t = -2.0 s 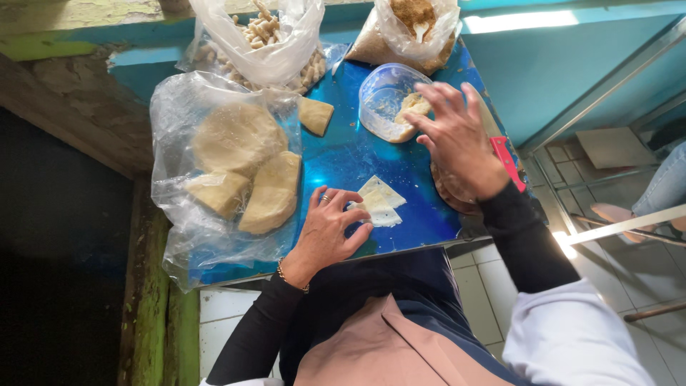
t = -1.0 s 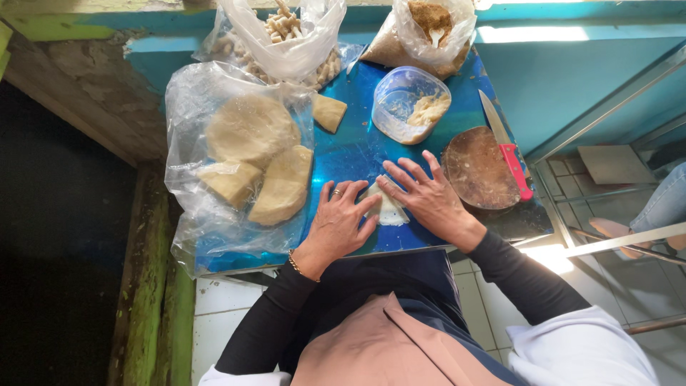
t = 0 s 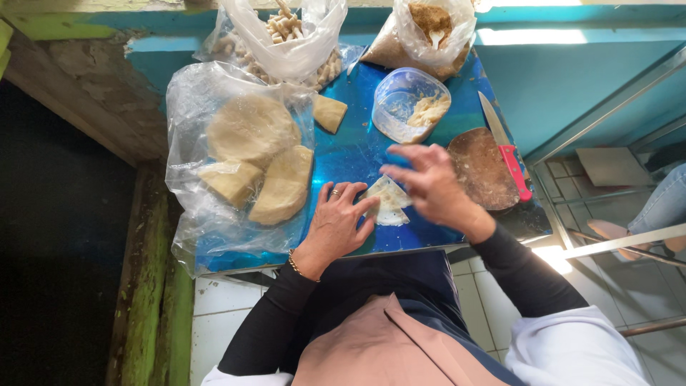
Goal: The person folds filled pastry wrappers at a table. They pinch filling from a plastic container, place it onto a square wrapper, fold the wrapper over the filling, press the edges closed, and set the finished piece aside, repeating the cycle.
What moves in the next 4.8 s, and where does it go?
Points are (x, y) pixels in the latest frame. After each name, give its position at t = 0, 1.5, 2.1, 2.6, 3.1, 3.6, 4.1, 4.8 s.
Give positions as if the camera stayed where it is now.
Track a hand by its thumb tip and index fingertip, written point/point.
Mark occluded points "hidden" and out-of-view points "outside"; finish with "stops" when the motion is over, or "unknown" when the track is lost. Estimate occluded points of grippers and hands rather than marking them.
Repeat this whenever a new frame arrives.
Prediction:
small white plastic spoon: (436, 39) (436, 39) (436, 39) (436, 39) (432, 46) (441, 52) (452, 41) (427, 128)
left hand: (371, 219)/(376, 200) (367, 211)/(371, 205) (376, 218)/(374, 216) (383, 233)/(379, 230) (384, 237)/(379, 230) (385, 239)/(380, 232) (383, 235)/(378, 229) (362, 207)/(365, 196)
right hand: (413, 189)/(386, 172) (402, 221)/(404, 213) (411, 220)/(410, 213) (452, 170)/(444, 164) (426, 50)/(444, 45) (451, 38)/(447, 45) (476, 32)/(476, 37) (459, 124)/(453, 128)

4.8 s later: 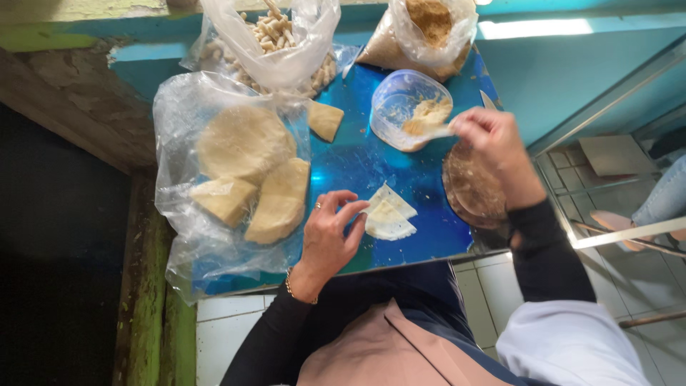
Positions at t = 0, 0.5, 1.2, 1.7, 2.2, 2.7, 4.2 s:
small white plastic spoon: (427, 131) (405, 213) (405, 210) (459, 75) hidden hidden hidden
left hand: (362, 217)/(365, 205) (378, 232)/(390, 210) (372, 233)/(371, 225) (375, 239)/(378, 224) (363, 230)/(357, 224) (364, 223)/(355, 222) (374, 218)/(377, 217)
right hand: (460, 125)/(454, 129) (425, 211)/(421, 204) (430, 208)/(427, 202) (494, 77)/(487, 82) (453, 34)/(441, 13) (405, 226)/(412, 222) (385, 219)/(390, 215)

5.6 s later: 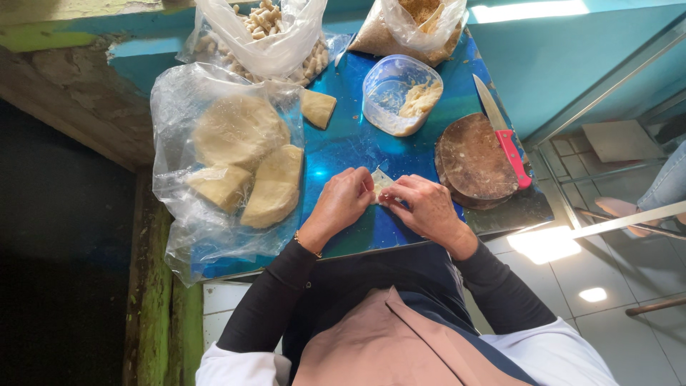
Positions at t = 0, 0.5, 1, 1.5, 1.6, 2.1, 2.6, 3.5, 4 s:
right hand: (386, 203)/(387, 197) (386, 195)/(391, 191) (397, 205)/(380, 197) (408, 215)/(388, 204) (408, 212)/(389, 202) (412, 213)/(394, 201) (412, 216)/(389, 205) (383, 193)/(388, 187) (384, 184)/(384, 179)

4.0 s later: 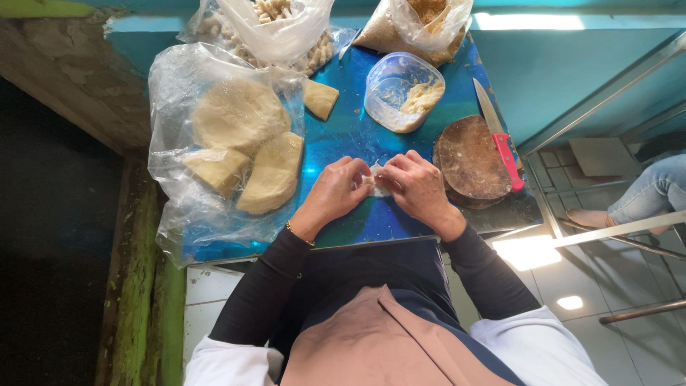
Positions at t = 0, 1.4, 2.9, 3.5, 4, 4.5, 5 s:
thin triangular pastry wrapper: (374, 181) outside hidden hidden hidden hidden hidden
left hand: (368, 187)/(366, 178) (362, 186)/(353, 173) (364, 185)/(355, 187) stops
right hand: (380, 180)/(380, 175) outside (429, 117)/(424, 106) (420, 124)/(421, 119) (425, 123)/(426, 111) (415, 131)/(418, 119) (406, 174)/(377, 165)

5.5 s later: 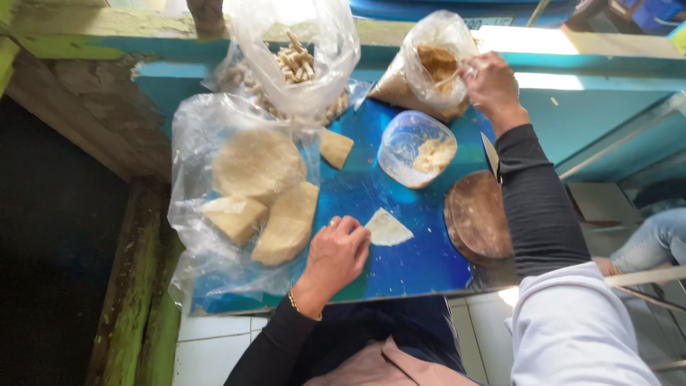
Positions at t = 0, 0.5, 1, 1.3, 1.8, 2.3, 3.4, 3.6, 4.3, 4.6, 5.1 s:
small white plastic spoon: (448, 78) (448, 87) (457, 80) (441, 122) (394, 214) (390, 213) hidden hidden hidden hidden hidden
left hand: (366, 242)/(364, 239) (366, 245)/(366, 241) (365, 238)/(365, 235) (360, 229)/(362, 222) (366, 235)/(379, 219) (363, 236)/(376, 222) (365, 231)/(359, 229) (362, 232)/(354, 226) (362, 225)/(355, 222) (372, 229)/(368, 217) (372, 233)/(369, 230)
right hand: (457, 69)/(462, 59) (465, 76)/(463, 77) (482, 76)/(477, 81) (473, 120)/(466, 124) (414, 209)/(410, 205) (412, 209)/(406, 203) (442, 71)/(447, 68) (429, 158)/(426, 158) (394, 224)/(399, 217) (387, 226)/(391, 210) (381, 237)/(380, 227)

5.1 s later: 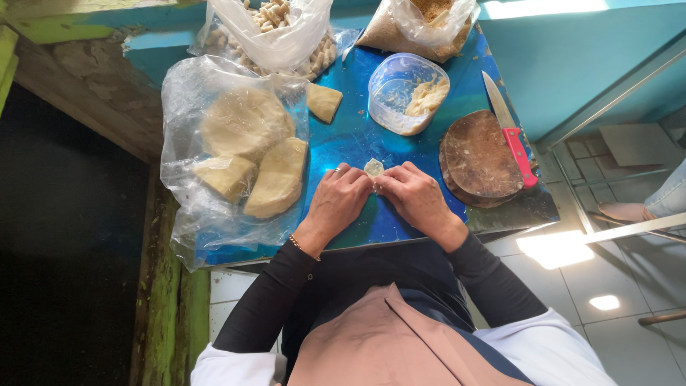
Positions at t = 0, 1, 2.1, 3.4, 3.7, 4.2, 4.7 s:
thin triangular pastry wrapper: hidden hidden hidden hidden (323, 96) (333, 84) (363, 117)
left hand: (371, 189)/(368, 185) (368, 177)/(366, 175) (368, 165)/(366, 167) (378, 159)/(368, 169) (378, 164)/(370, 167) (375, 161)/(366, 166) (347, 135)/(353, 124)
right hand: (381, 191)/(378, 182) (375, 173)/(378, 168) (381, 169)/(383, 163) outside (325, 113)/(332, 98) (341, 59)/(345, 64) (373, 99)/(372, 98)

